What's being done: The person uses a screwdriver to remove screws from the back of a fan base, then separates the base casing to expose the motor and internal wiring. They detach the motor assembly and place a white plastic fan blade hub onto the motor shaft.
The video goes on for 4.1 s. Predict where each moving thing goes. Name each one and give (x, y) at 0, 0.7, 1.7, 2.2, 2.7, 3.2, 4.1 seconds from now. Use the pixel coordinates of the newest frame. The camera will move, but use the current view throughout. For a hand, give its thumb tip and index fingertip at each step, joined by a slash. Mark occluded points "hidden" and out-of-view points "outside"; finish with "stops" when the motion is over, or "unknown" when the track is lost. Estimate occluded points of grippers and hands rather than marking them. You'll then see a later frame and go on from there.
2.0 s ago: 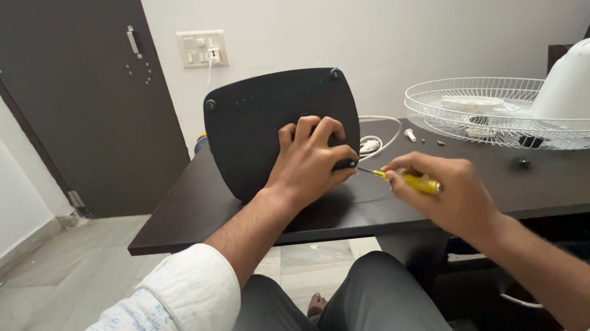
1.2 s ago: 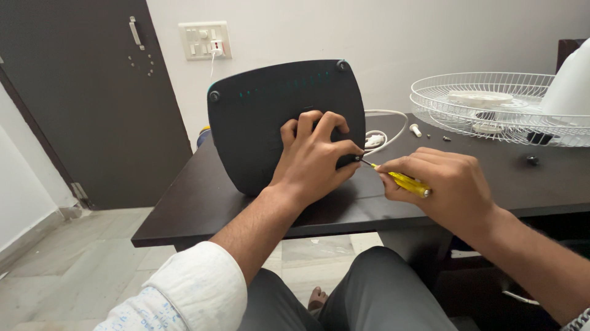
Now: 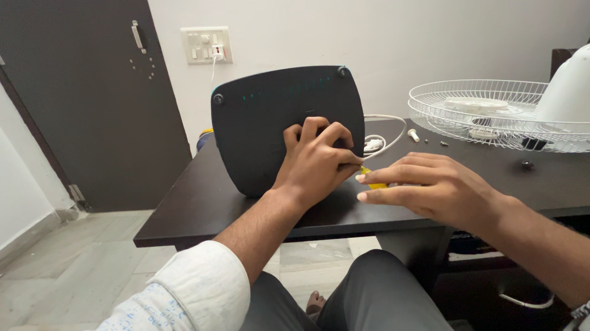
black fan base: (288, 131) (287, 130) (290, 130) (289, 130) (293, 133) (288, 131) (313, 134)
yellow-handled screwdriver: (372, 177) (370, 170) (369, 178) (373, 181) (371, 180) (370, 179) (400, 168)
black rubber foot with screw: (356, 162) (357, 160) (357, 162) (362, 163) (367, 164) (372, 165) (372, 165)
left hand: (357, 169)/(354, 167) (361, 171)/(363, 146) (365, 167)/(367, 142) (368, 173)/(373, 154) (366, 177)/(375, 152) (343, 160)/(365, 118) (345, 93)/(291, 92)
right hand: (389, 204)/(365, 196) (381, 198)/(372, 180) (380, 219)/(374, 209) (380, 224)/(377, 209) (387, 205)/(370, 196) (387, 211)/(370, 205) (392, 176)/(389, 157)

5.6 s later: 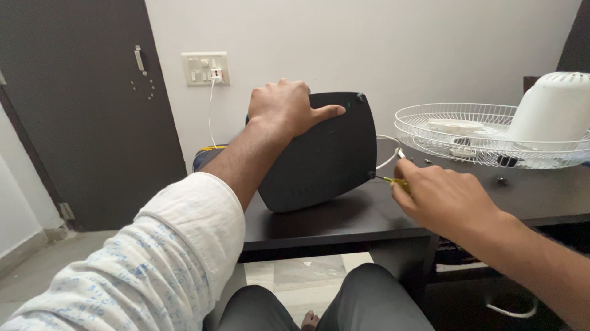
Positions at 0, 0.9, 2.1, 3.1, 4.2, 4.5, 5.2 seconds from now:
right hand: (397, 185)/(409, 183) (397, 185)/(410, 181) (393, 189)/(395, 178) stops

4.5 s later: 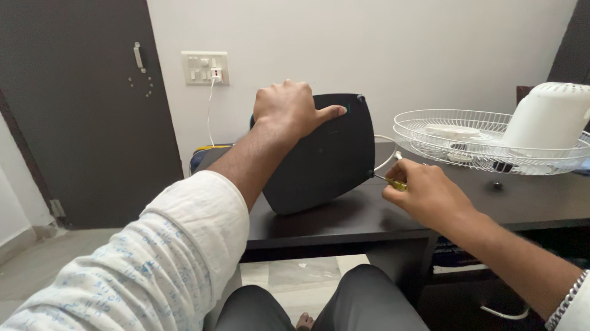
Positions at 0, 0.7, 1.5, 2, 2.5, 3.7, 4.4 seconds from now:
black fan base: (314, 152) (316, 152) (316, 152) (316, 151) (317, 151) (321, 150) (324, 145)
yellow-handled screwdriver: (396, 184) (398, 185) (399, 185) (403, 182) (400, 180) (418, 198) (499, 175)
left hand: (347, 118)/(299, 117) (349, 119)/(300, 116) (348, 118)/(301, 114) (347, 116)/(298, 116) (348, 116)/(299, 114) (353, 119)/(305, 113) (353, 119)/(311, 107)
right hand: (386, 189)/(392, 177) (388, 189)/(390, 180) (389, 193)/(382, 176) (392, 188)/(390, 178) (396, 182)/(404, 180) (410, 184)/(411, 196) (481, 181)/(504, 187)

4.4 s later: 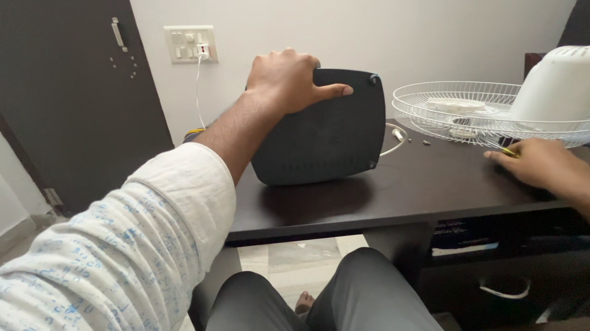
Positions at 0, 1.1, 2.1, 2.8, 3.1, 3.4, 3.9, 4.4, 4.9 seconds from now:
black fan base: (318, 126) (324, 127) (333, 115) (342, 124) (341, 125) (332, 130) (334, 131) (315, 130) (310, 133)
yellow-handled screwdriver: (510, 153) (323, 134) (327, 160) (311, 171) (324, 160) (372, 120) (406, 95) (389, 99) (391, 104)
black rubber foot with screw: hidden (303, 142) (300, 170) (291, 182) (302, 170) (345, 130) (381, 105) (365, 108) (364, 115)
left hand: (348, 96)/(302, 84) (289, 106)/(270, 76) (284, 150)/(278, 142) (290, 159)/(286, 149) (289, 162)/(286, 151) (276, 180)/(285, 160) (257, 137)/(271, 137) (295, 107)/(300, 114) (301, 105)/(307, 113)
right hand: (489, 159)/(514, 165) (313, 147)/(309, 139) (309, 171)/(303, 168) (302, 188)/(299, 176) (310, 175)/(308, 166) (350, 135)/(347, 131) (389, 105)/(384, 109) (371, 110)/(366, 112) (371, 119)/(368, 118)

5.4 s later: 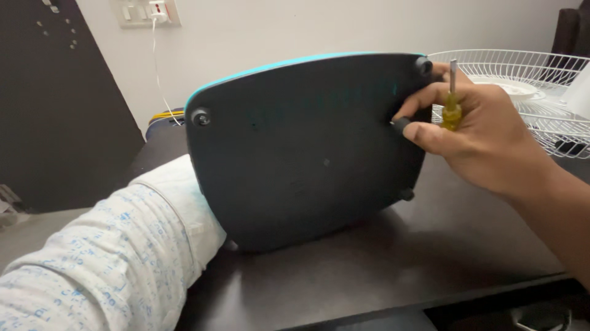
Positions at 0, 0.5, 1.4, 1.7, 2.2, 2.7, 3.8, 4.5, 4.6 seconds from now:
black fan base: (312, 150) (331, 159) (387, 178) (371, 168) (368, 171) (372, 169) (367, 172) stops
yellow-handled screwdriver: (452, 106) (484, 114) (356, 232) (349, 230) (324, 251) (318, 246) (315, 245) (343, 225) (352, 226)
black rubber foot with screw: (401, 126) (426, 133) (320, 247) (311, 246) (290, 264) (291, 265) (284, 269) (283, 260) (282, 260)
left hand: (297, 89)/(308, 100) (299, 87)/(314, 97) (288, 246)/(286, 199) (276, 224)/(269, 187) (277, 224)/(264, 186) (278, 227)/(263, 183) (272, 229)/(259, 185) (275, 278)/(253, 179) (274, 275)/(252, 180)
right hand: (411, 131)/(408, 126) (433, 142)/(431, 135) (323, 261)/(329, 238) (317, 258)/(314, 235) (300, 280)/(300, 252) (301, 281)/(305, 253) (287, 277)/(310, 266) (307, 255)/(329, 231) (331, 244)/(341, 208)

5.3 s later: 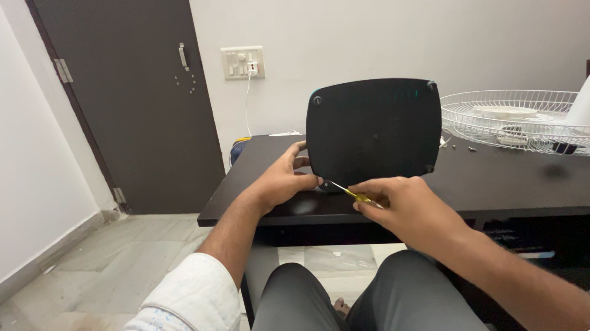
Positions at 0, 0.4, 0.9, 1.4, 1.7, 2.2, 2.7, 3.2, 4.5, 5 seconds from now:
yellow-handled screwdriver: (359, 197) (358, 201) (359, 198) (348, 197) (332, 192) (333, 199) (329, 202) (328, 201) (331, 208) (330, 210)
left hand: (319, 182)/(310, 145) (322, 181)/(313, 145) (318, 180)/(298, 145) (331, 195)/(328, 180) (322, 189)/(320, 179) (321, 192)/(324, 183) (321, 194)/(326, 172) (323, 192)/(325, 177) (324, 196)/(324, 180) (321, 195)/(323, 181)
right hand: (354, 205)/(348, 187) (348, 204)/(349, 191) (351, 206)/(354, 197) (340, 203)/(343, 194) (324, 213)/(321, 192) (343, 217)/(323, 220) (341, 225)/(320, 227) (341, 224)/(323, 225) (344, 226)/(322, 236) (342, 228)/(318, 235)

